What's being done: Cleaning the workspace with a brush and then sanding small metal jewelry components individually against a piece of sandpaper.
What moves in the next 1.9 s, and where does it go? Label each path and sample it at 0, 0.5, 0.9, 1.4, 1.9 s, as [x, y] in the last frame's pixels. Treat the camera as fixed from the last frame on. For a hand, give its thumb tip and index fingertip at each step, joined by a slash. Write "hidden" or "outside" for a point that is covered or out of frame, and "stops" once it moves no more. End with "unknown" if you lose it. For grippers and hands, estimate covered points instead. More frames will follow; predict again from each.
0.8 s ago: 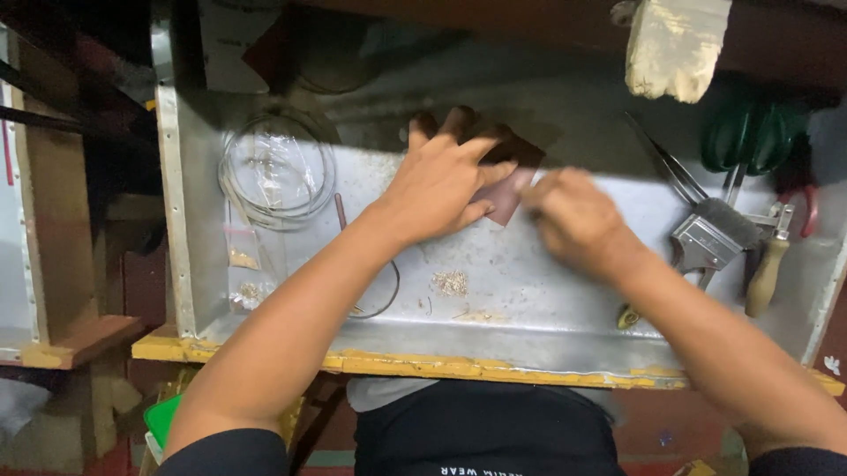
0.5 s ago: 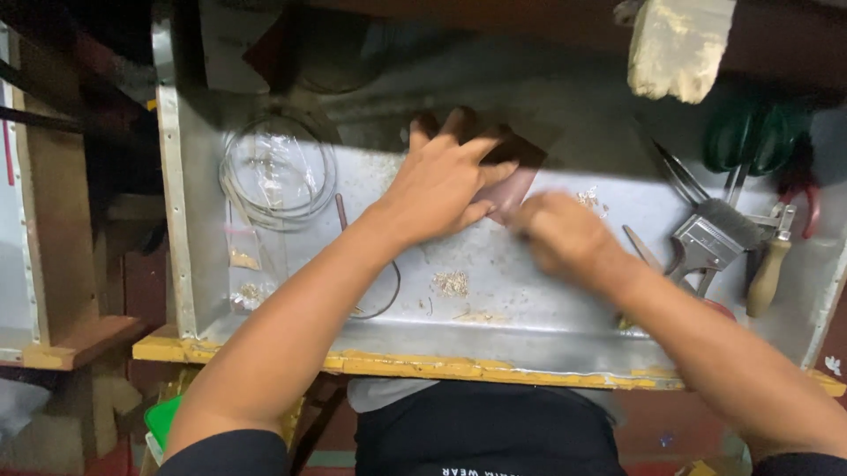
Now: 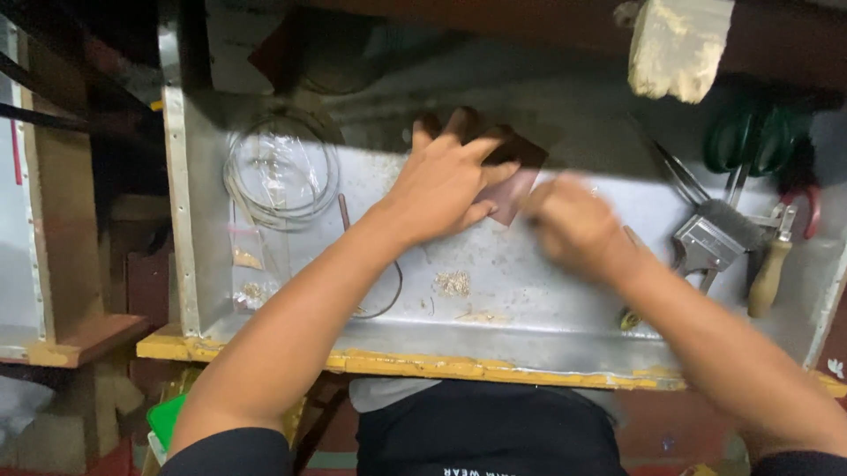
small metal jewelry component: [521, 202] [527, 181] [540, 171] [557, 183] [516, 256]
right hand: [531, 207]/[526, 223] [541, 190]/[535, 206] [554, 179]/[554, 186] [560, 182]/[567, 175] [518, 252]/[520, 251]

